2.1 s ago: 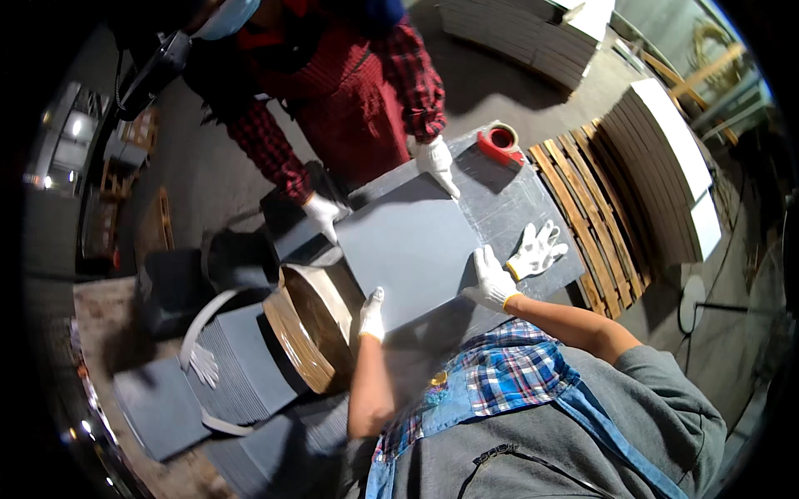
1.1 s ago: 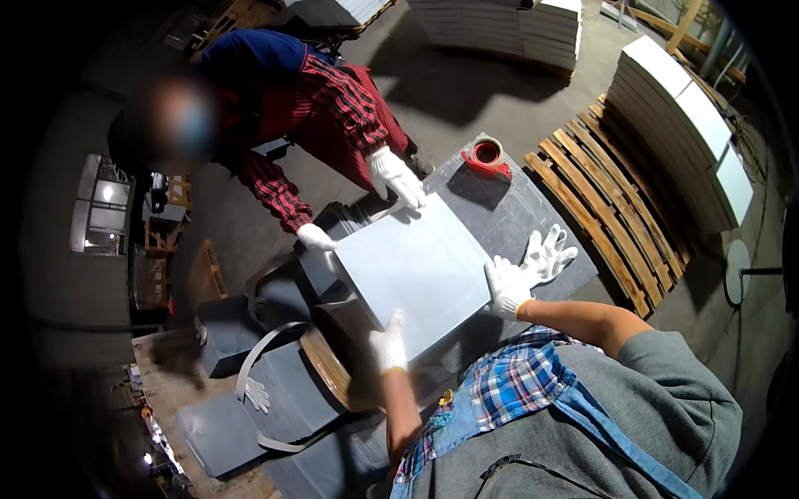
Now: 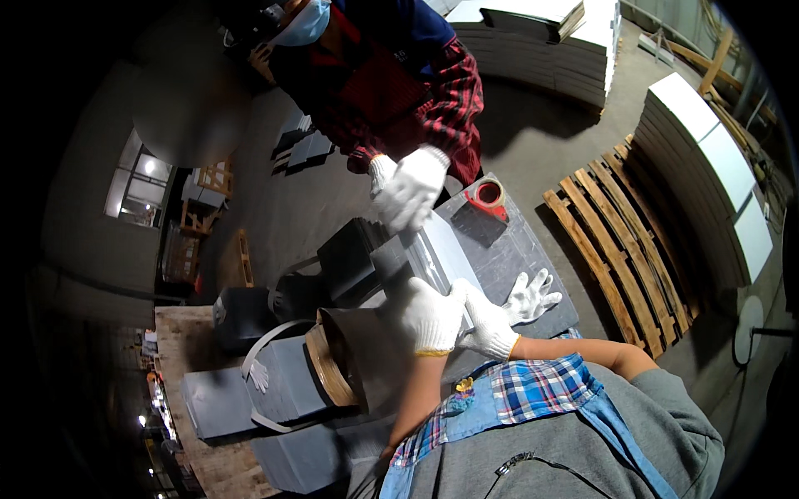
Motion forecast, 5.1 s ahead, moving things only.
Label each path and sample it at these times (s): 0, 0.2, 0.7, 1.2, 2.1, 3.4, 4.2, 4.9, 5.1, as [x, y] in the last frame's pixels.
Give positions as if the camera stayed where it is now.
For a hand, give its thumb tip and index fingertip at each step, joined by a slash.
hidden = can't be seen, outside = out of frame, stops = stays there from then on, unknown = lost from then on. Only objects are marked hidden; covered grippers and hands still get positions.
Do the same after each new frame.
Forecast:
stack of gray tiles: [431, 268] [429, 269] [442, 289] [447, 290] [424, 259] stops
left hand: [461, 282]/[421, 291] [448, 291]/[408, 287] [443, 297]/[458, 280] [440, 296]/[455, 282] [440, 299]/[449, 289] [458, 279]/[446, 277] [460, 275]/[448, 275] stops
right hand: [456, 337]/[460, 285] [451, 340]/[459, 287] [461, 339]/[463, 280] [476, 331]/[474, 289] [454, 343]/[470, 292] [436, 323]/[458, 300] [438, 322]/[461, 289] [437, 335]/[469, 286] [454, 337]/[488, 290]

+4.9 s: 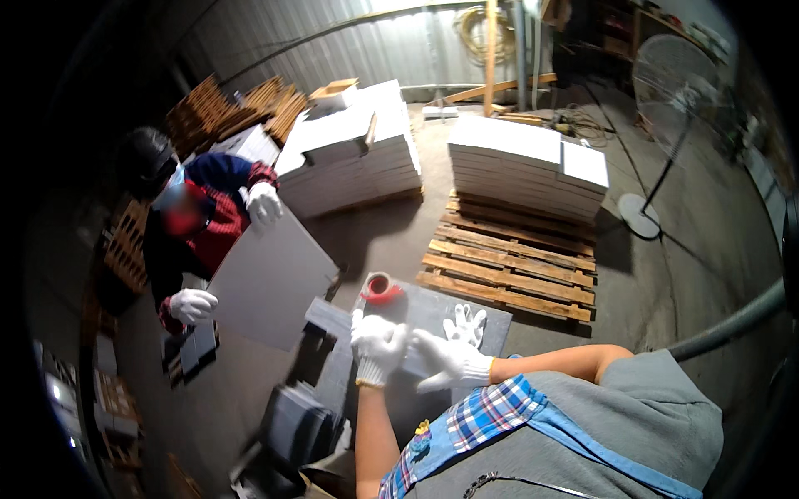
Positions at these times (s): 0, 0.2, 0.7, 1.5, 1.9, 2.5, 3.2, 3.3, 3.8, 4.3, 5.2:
right hand: [421, 387]/[415, 334] [436, 385]/[430, 329] [432, 383]/[432, 333] [435, 380]/[434, 330] [437, 379]/[435, 333] [433, 382]/[433, 333] [443, 371]/[444, 324] [443, 375]/[442, 326] [442, 372]/[445, 323] [439, 377]/[441, 330] [436, 373]/[437, 331]

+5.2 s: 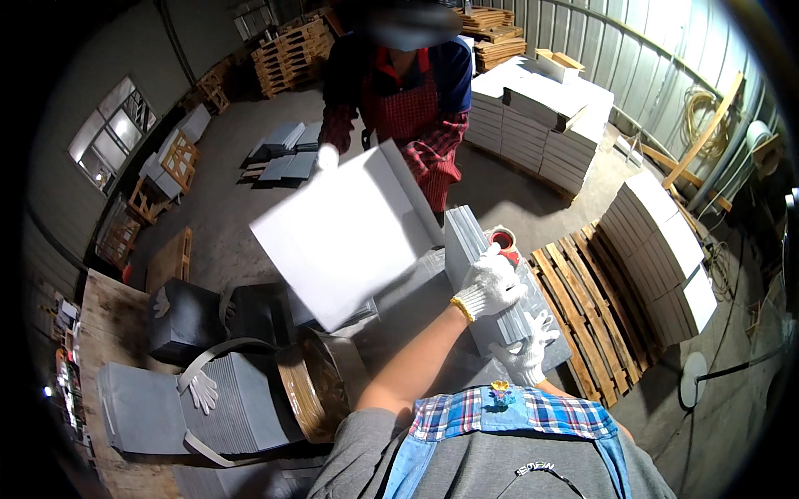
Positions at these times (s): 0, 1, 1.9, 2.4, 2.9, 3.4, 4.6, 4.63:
white cardboard box: [347, 233] [347, 233] [347, 233] [526, 231] [528, 254] [514, 254] [483, 269] [480, 272]
left hand: [522, 288]/[507, 290] [520, 290]/[506, 288] [421, 107]/[378, 67] [557, 185]/[555, 136] [535, 226]/[557, 196] [536, 305]/[540, 284] [508, 313]/[505, 298] [505, 314]/[502, 298]
right hand: [492, 346]/[525, 316] [487, 345]/[526, 314] [489, 340]/[516, 318] [494, 340]/[508, 321] [500, 348]/[505, 331] [509, 357]/[508, 338] [505, 358]/[509, 355] [505, 359]/[508, 356]

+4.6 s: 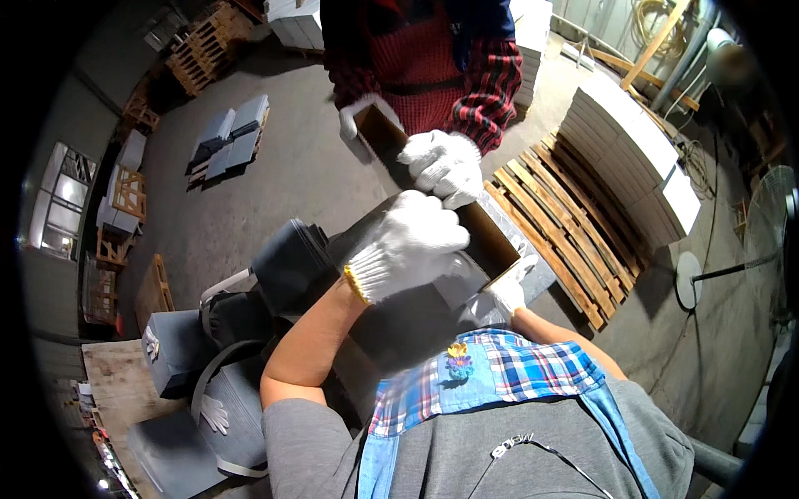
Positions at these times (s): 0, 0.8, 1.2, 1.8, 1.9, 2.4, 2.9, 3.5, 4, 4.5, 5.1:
white cardboard box: [431, 218] [441, 236] [430, 232] [434, 227] [432, 225] [435, 229] [438, 236] [439, 224] [437, 228] [434, 231] [442, 231]
left hand: [461, 268]/[451, 253] [465, 280]/[453, 266] [455, 281]/[449, 263] [460, 271]/[455, 255] [464, 278]/[453, 255] [467, 273]/[467, 245] [481, 256]/[474, 249] [482, 253]/[476, 244] [457, 234]/[412, 213] [435, 207]/[407, 190] [440, 204]/[412, 191]
right hand: [487, 297]/[491, 292] [499, 283]/[502, 251] [475, 276]/[491, 235] [501, 276]/[490, 242] [500, 275]/[486, 245] [476, 307]/[464, 258] [490, 281]/[502, 247] [457, 299]/[484, 253] [457, 301]/[492, 254] [457, 300]/[486, 257] [460, 299]/[501, 251]

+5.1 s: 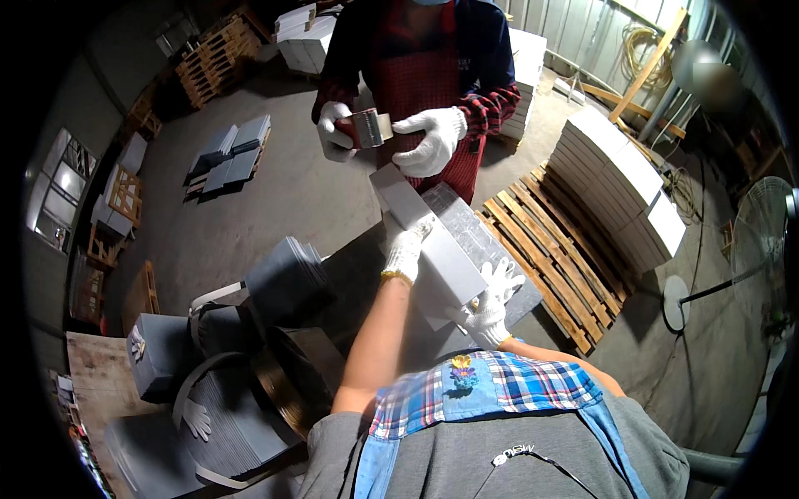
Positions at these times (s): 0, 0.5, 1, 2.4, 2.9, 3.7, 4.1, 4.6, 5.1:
left hand: [430, 221]/[404, 210] [423, 206]/[401, 200] [422, 210]/[402, 203] [420, 209]/[394, 201] [414, 206]/[397, 204] [405, 204]/[396, 207] [415, 201]/[399, 202] [395, 217]/[388, 205] [493, 273]/[491, 255]

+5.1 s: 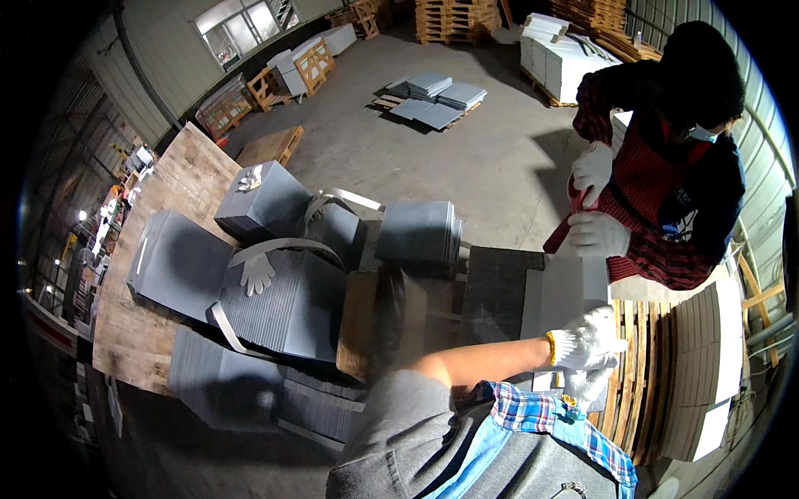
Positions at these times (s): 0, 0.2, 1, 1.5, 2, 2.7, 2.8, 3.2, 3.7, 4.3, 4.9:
stack of gray tiles: hidden hidden hidden hidden hidden [551, 282] [554, 294] [582, 300] [591, 291] hidden hidden
white cardboard box: [572, 302] [569, 298] [583, 299] [574, 307] [596, 315] [547, 285] [552, 296] [579, 302] [575, 294] [585, 295] [588, 295]
left hand: [608, 364]/[616, 350] [612, 356]/[618, 342] [543, 343]/[538, 336] [554, 373]/[555, 363] [540, 344]/[551, 336] [551, 349]/[528, 338] [551, 362]/[525, 350] [565, 381]/[550, 362] [520, 348]/[521, 345] [527, 342]/[527, 337] [550, 337]/[542, 338]
right hand: [567, 364]/[609, 344] [570, 365]/[611, 344] [576, 361]/[616, 337] [584, 363]/[620, 333] [636, 359]/[639, 346] [559, 352]/[539, 358] [569, 348]/[545, 351] [593, 347]/[583, 337] [594, 348]/[582, 339] [581, 370]/[598, 322] [579, 365]/[595, 324]

